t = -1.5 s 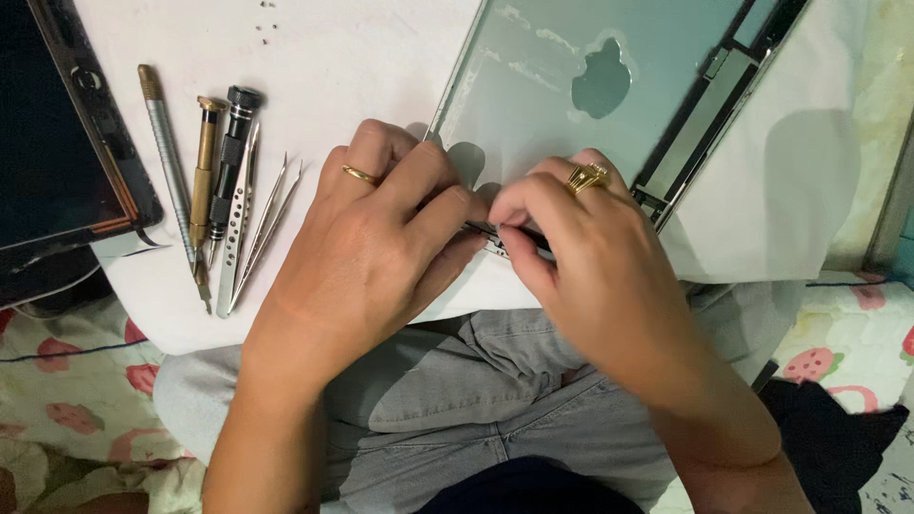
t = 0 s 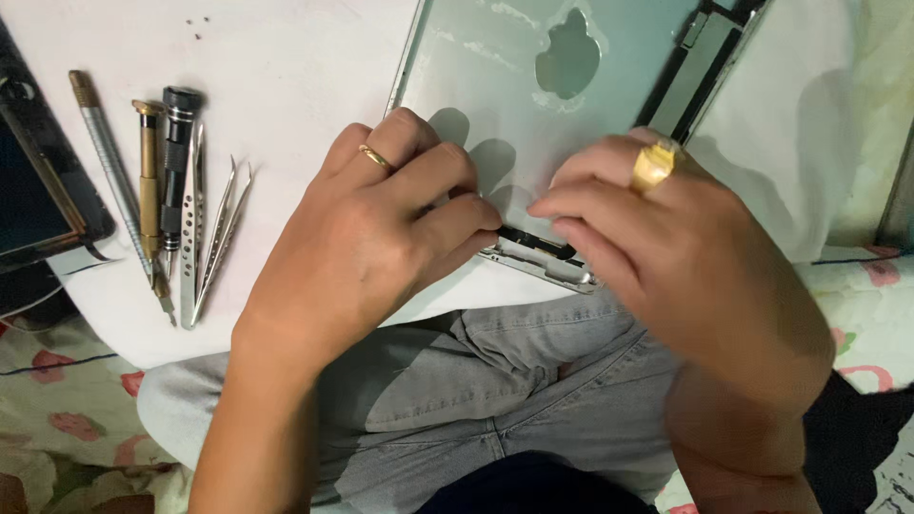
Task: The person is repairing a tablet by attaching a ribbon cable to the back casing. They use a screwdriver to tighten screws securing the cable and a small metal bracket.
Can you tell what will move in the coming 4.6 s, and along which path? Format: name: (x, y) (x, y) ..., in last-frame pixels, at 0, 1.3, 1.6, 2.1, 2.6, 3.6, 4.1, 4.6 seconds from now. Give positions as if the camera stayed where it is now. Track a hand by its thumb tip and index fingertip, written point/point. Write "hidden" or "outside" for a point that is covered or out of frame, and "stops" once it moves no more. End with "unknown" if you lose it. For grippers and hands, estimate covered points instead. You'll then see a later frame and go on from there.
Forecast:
silver tablet back casing: (560, 100) (555, 106) (555, 108) (554, 109) (552, 109) (547, 115) stops
black ribbon cable: (531, 240) (511, 234) (511, 235) (511, 233) (510, 233) (524, 235) stops
left hand: (500, 209)/(473, 213) (471, 188)/(468, 216) (481, 193)/(489, 217) (488, 205)/(481, 230) (485, 200)/(485, 224) (459, 184)/(467, 214) (470, 188)/(475, 216) (482, 200)/(480, 213)
right hand: (555, 210)/(544, 211) (510, 221)/(532, 238) (515, 227)/(529, 245) (525, 220)/(535, 238) (526, 227)/(536, 241) (574, 190)/(552, 204) (571, 189)/(551, 204) (570, 184)/(547, 212)

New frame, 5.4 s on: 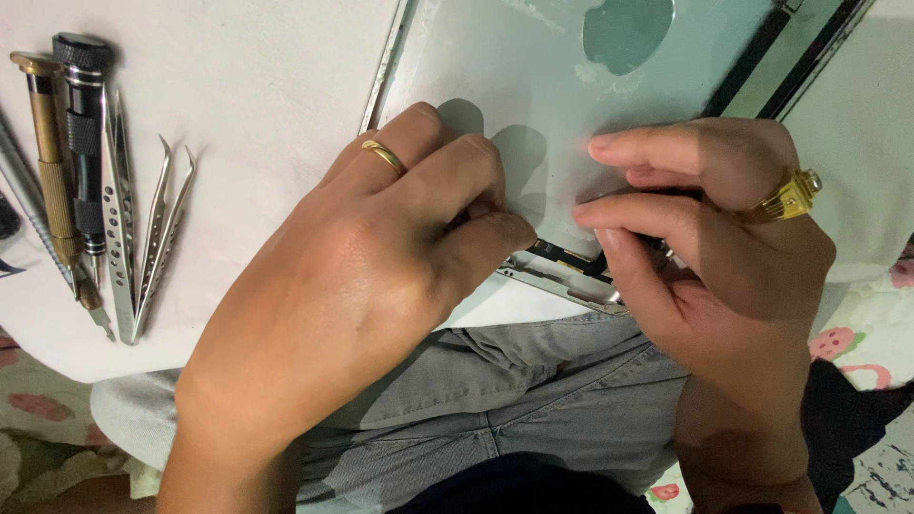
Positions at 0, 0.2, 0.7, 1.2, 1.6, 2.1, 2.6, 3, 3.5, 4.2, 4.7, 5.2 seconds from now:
left hand: (484, 185)/(487, 219) (463, 179)/(483, 221) (488, 183)/(487, 211) (481, 171)/(473, 219) (504, 183)/(476, 214) (497, 186)/(479, 217) (505, 187)/(477, 225) (516, 194)/(493, 219) (502, 199)/(498, 203) (525, 197)/(504, 211) (505, 185)/(493, 226) (483, 182)/(491, 215)
right hand: (611, 187)/(583, 219) (612, 186)/(581, 217) (580, 232)/(562, 254) (568, 230)/(557, 240) (553, 230)/(546, 241) (574, 229)/(573, 234) (564, 241)/(571, 233) (567, 235)/(573, 232) (565, 232)/(571, 230) (572, 239)/(570, 220) (568, 243)/(570, 216) (537, 226)/(546, 229)

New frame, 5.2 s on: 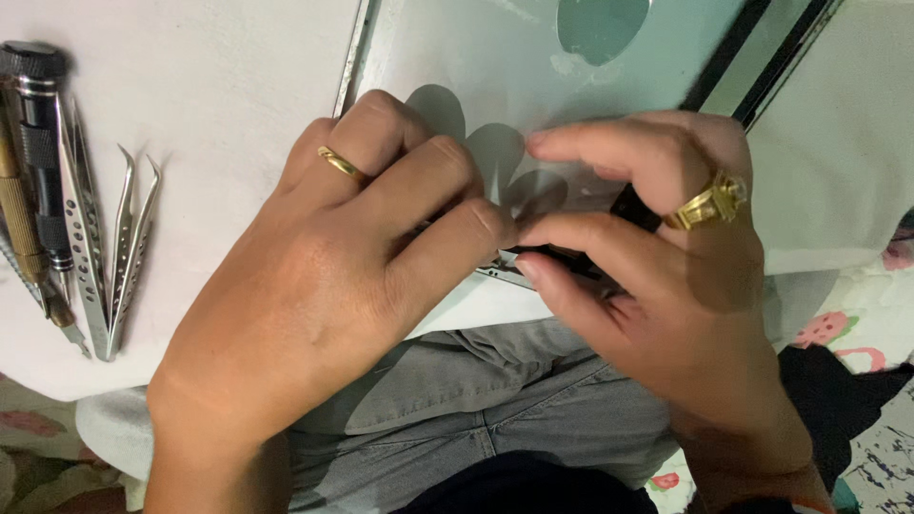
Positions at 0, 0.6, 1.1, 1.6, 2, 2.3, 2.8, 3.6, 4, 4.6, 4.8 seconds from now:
silver tablet back casing: (568, 97) (568, 99) (559, 108) (533, 104) (529, 101) (527, 101) (528, 103) (525, 88) (533, 82) (532, 89) (534, 90)
black ribbon cable: (531, 250) (511, 235) (537, 251) (526, 252) (530, 250) (529, 248) (532, 249) (492, 244) stops
left hand: (461, 184)/(470, 219) (480, 199)/(480, 231) (487, 204)/(467, 229) (478, 209)/(457, 230) (469, 207)/(462, 226) (478, 205)/(460, 222) (486, 199)/(460, 228) (452, 243)/(398, 238) (447, 219)/(438, 212) (464, 231)/(414, 207) (456, 241)/(429, 222)
right hand: (520, 228)/(529, 230) (546, 211)/(534, 237) (675, 146)/(672, 91) (703, 126)/(657, 119) (585, 243)/(613, 166) (576, 241)/(610, 171) (578, 254)/(605, 170) (527, 323)/(540, 241) (514, 293)/(545, 245) (512, 286)/(536, 249) (507, 287)/(540, 248)

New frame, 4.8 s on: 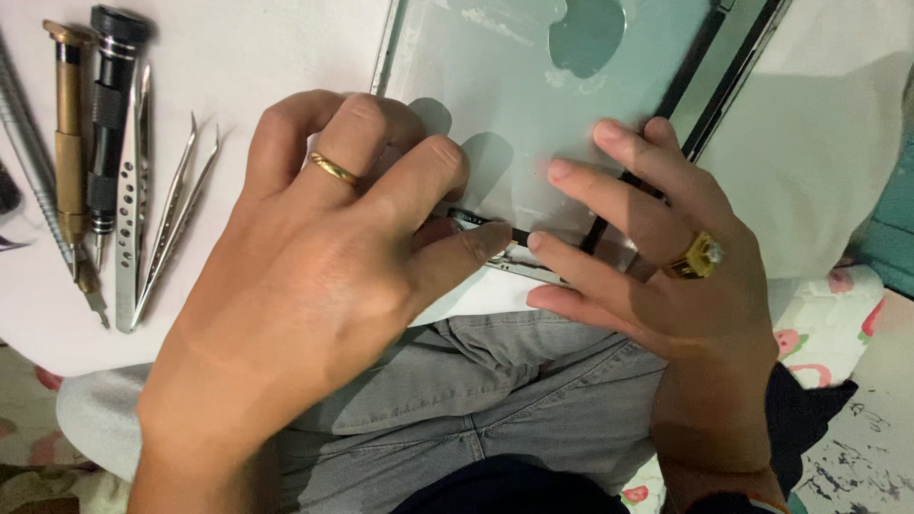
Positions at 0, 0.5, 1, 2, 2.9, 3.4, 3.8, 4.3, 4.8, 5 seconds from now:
silver tablet back casing: (563, 100) (561, 76) (566, 73) (580, 15) (588, 13) (586, 15) (597, 44) stops
black ribbon cable: (518, 237) (470, 222) (453, 220) (467, 220) (472, 230) (462, 226) (469, 233) stops
gold precision screwdriver: (69, 138) (69, 138) (69, 138) (62, 67) outside outside (186, 112) (297, 121) (299, 133) (317, 160)
left hand: (485, 227)/(461, 210) (443, 201)/(405, 187) (409, 204)/(372, 226) (35, 145)/(28, 160) outside outside (226, 138)/(131, 100) (346, 146)/(279, 112) (353, 158)/(278, 130) (383, 187)/(296, 154)
right hand: (514, 282)/(551, 244) (503, 268)/(493, 222) (512, 233)/(463, 223) (418, 239)/(484, 223) (436, 236)/(446, 173) (437, 227)/(452, 173) (450, 188)/(472, 133) (459, 168)/(478, 178) (460, 168)/(481, 182) (455, 176)/(482, 171)

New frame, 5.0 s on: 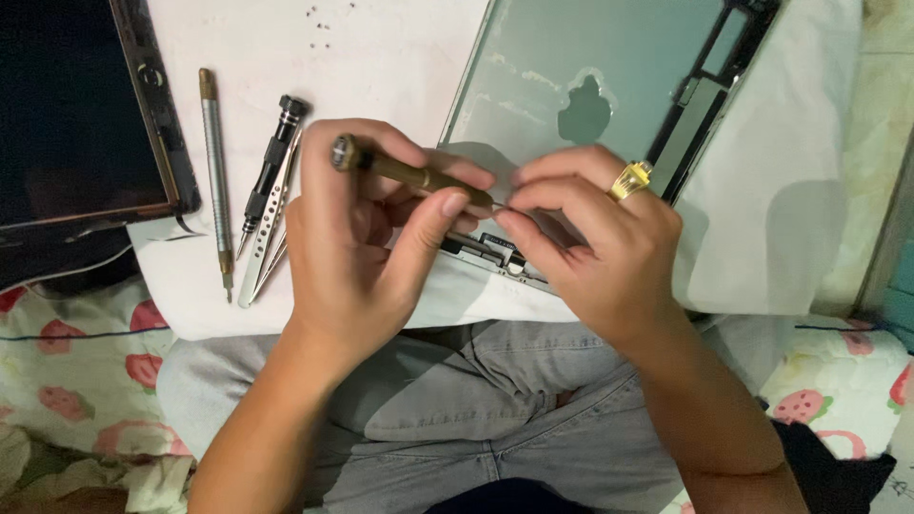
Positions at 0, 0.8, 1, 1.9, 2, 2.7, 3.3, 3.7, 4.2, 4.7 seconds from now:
silver tablet back casing: (591, 120) (580, 132) (576, 130) (582, 137) (579, 138) (576, 135) (577, 129) (583, 125) (584, 109) (589, 109)
black ribbon cable: (503, 244) (524, 251) (525, 250) (539, 252) stops
gold precision screwdriver: (414, 174) (451, 297) (445, 303) (515, 306) (516, 309) (519, 304) (520, 306) (515, 312) stops
left hand: (454, 191)/(407, 168) (476, 305)/(459, 279) (477, 310)/(480, 264) (521, 324)/(531, 320) (534, 322)/(533, 317) (530, 303)/(559, 329) (523, 293)/(553, 336) (534, 332)/(543, 342) (550, 308)/(564, 351) (515, 308)/(553, 341)
right hand: (496, 199)/(515, 196) (511, 293)/(511, 261) (512, 294)/(516, 262) (507, 284)/(536, 264) (505, 291)/(528, 263) (509, 295)/(533, 266) (513, 291)/(536, 266) (511, 284)/(538, 269) (509, 283)/(543, 273) (510, 295)/(536, 273)

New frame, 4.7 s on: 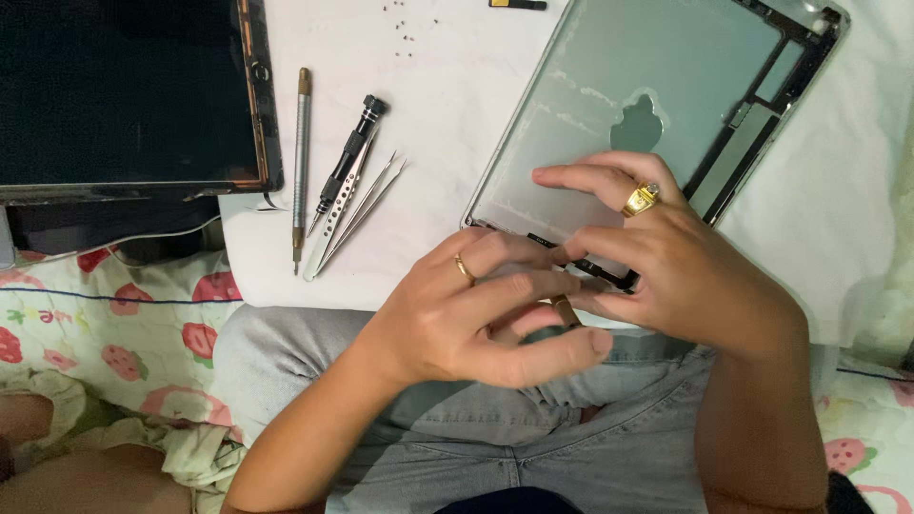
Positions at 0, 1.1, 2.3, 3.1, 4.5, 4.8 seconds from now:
silver tablet back casing: (648, 128) (647, 133) (647, 133) (647, 133) (641, 138) (629, 137)
black ribbon cable: (583, 264) (552, 246) stops
gold precision screwdriver: (564, 310) (378, 47) (491, 137) (497, 143) (447, 246) (451, 251)
left hand: (565, 303)/(599, 335) (391, 56)/(329, 39) (518, 149)/(439, 63) (523, 157)/(449, 70) (462, 265)/(412, 242) (466, 265)/(424, 249)
right hand: (554, 299)/(580, 281) (563, 256)/(570, 219) (545, 214)/(569, 201) (549, 208)/(574, 216) (526, 284)/(548, 254) (529, 262)/(557, 271)

